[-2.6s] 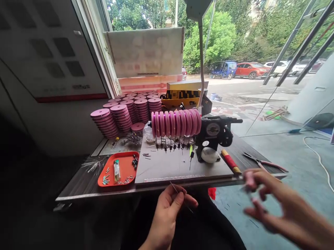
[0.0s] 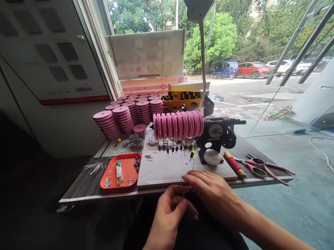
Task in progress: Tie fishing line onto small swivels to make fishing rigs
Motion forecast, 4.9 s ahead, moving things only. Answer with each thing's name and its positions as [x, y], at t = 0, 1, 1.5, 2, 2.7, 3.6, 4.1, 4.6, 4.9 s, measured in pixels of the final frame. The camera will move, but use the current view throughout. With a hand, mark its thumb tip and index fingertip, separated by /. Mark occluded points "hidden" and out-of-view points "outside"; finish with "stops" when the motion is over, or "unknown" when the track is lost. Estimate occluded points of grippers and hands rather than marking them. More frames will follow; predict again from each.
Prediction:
long thin black tube: [184, 194] [152, 171] stops
left hand: [191, 199]/[189, 195] [150, 160]/[151, 162] [154, 210]/[152, 204] [163, 224]/[163, 225] [166, 220]/[166, 226] [166, 225]/[167, 231] [166, 225]/[166, 231] [164, 226]/[165, 235] [164, 226]/[166, 235]
right hand: [195, 182]/[183, 180] [185, 207]/[185, 217] [166, 224]/[166, 234] [169, 220]/[168, 227] [169, 227]/[168, 237] [170, 221]/[169, 232] [170, 222]/[169, 233] [170, 222]/[171, 235] [170, 222]/[170, 236]

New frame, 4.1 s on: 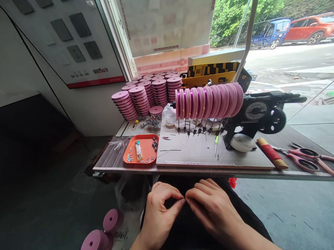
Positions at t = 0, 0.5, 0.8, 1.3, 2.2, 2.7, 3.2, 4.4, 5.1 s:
short black tube piece: [185, 199] [185, 199] [184, 199] [183, 198] [183, 199] hidden hidden hidden [186, 191]
left hand: [184, 199]/[185, 204] [182, 199]/[184, 207] [182, 199]/[184, 207] [182, 199]/[183, 205] [181, 200]/[183, 205] [180, 199]/[181, 206] [181, 198]/[183, 203] [186, 197]/[185, 205] [181, 196]/[182, 193]
right hand: [189, 197]/[187, 206] [189, 197]/[190, 208] [188, 197]/[189, 208] [187, 195]/[186, 203] [187, 195]/[186, 205] [187, 195]/[184, 203] [188, 193]/[187, 201] [190, 193]/[189, 202] [193, 187]/[192, 195]

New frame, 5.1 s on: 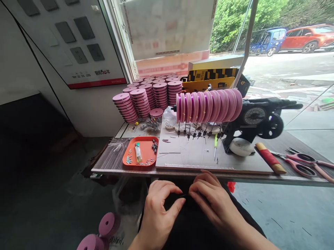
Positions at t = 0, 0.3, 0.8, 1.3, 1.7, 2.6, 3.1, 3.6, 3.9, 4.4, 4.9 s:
small metal swivel: hidden hidden hidden hidden hidden hidden hidden [169, 179] [182, 194] [182, 192] [181, 187]
left hand: [181, 199]/[181, 197] [181, 193]/[182, 200] [180, 193]/[180, 204] [180, 192]/[181, 199] [178, 189]/[179, 199] [148, 157]/[149, 161] [152, 157]/[154, 161] [167, 173]/[164, 176] [183, 190]/[172, 183] [183, 191]/[170, 186] [177, 190]/[176, 185]
right hand: [192, 191]/[192, 199] [189, 193]/[185, 195] [186, 193]/[187, 202] [186, 192]/[188, 202] [187, 191]/[189, 201] [185, 193]/[186, 200] [186, 194]/[186, 201] [190, 190]/[189, 197] [190, 190]/[188, 196] [188, 190]/[187, 197] [185, 183]/[182, 189]

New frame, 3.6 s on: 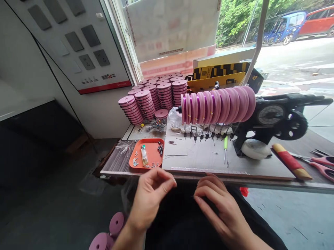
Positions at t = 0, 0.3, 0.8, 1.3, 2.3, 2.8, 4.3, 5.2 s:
small metal swivel: [176, 185] [190, 200] [190, 198] [189, 193] [175, 169] [175, 170] [174, 165] [205, 168]
clear fishing line: hidden hidden hidden hidden hidden hidden [227, 155] [216, 164]
left hand: [174, 178]/[171, 181] [191, 196]/[179, 188] [191, 197]/[177, 191] [185, 195]/[184, 190] [175, 190]/[174, 169] [166, 194]/[175, 172] [164, 183]/[174, 166] [202, 166]/[202, 169]
right hand: [199, 196]/[198, 204] [198, 196]/[197, 203] [197, 196]/[195, 204] [193, 188]/[190, 195] [181, 172]/[177, 171] [201, 172]/[194, 174] [228, 166]/[219, 167] [213, 167]/[210, 166]

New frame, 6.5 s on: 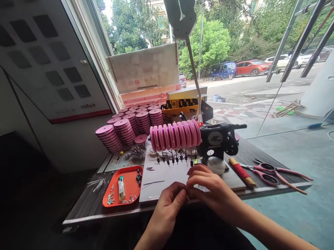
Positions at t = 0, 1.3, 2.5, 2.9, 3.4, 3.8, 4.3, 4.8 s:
small metal swivel: [187, 190] [182, 191] [185, 199] [187, 201] [188, 203] [179, 207] [186, 202] [190, 208]
clear fishing line: hidden hidden [196, 176] [195, 180] [202, 190] [196, 190] [189, 189] [193, 191]
left hand: [187, 190]/[191, 198] [182, 192]/[181, 192] [189, 202]/[190, 203] [188, 204]/[187, 201] [188, 204]/[187, 203] [178, 206]/[178, 208] [187, 203]/[187, 205] [190, 205]/[192, 212]
right hand: [187, 188]/[190, 195] [182, 191]/[181, 193] [186, 194]/[187, 200] [189, 196]/[189, 200] [199, 204]/[197, 208] [196, 223]/[190, 217] [191, 191]/[182, 179] [196, 208]/[194, 217]

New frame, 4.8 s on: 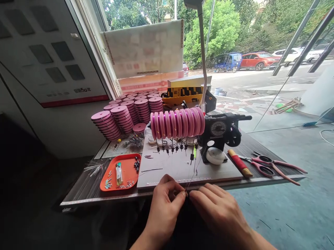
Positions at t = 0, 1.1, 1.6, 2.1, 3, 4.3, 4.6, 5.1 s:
small metal swivel: [187, 194] [196, 194] [201, 195] [207, 199] hidden hidden [187, 189] hidden
clear fishing line: [192, 178] [198, 177] [202, 178] [207, 178] [188, 185] hidden [191, 177] hidden
left hand: [187, 192]/[189, 198] [194, 194]/[191, 193] [198, 196]/[195, 193] [205, 197]/[204, 200] [191, 194]/[197, 195] [183, 192]/[188, 192] [186, 192]/[185, 193] [175, 187]/[180, 189]
right hand: [194, 195]/[191, 203] [214, 205]/[204, 205] [212, 213]/[203, 211] [207, 208]/[208, 217] [180, 178]/[181, 182] [169, 175]/[171, 178] [189, 189]/[186, 193] [166, 179]/[168, 187]

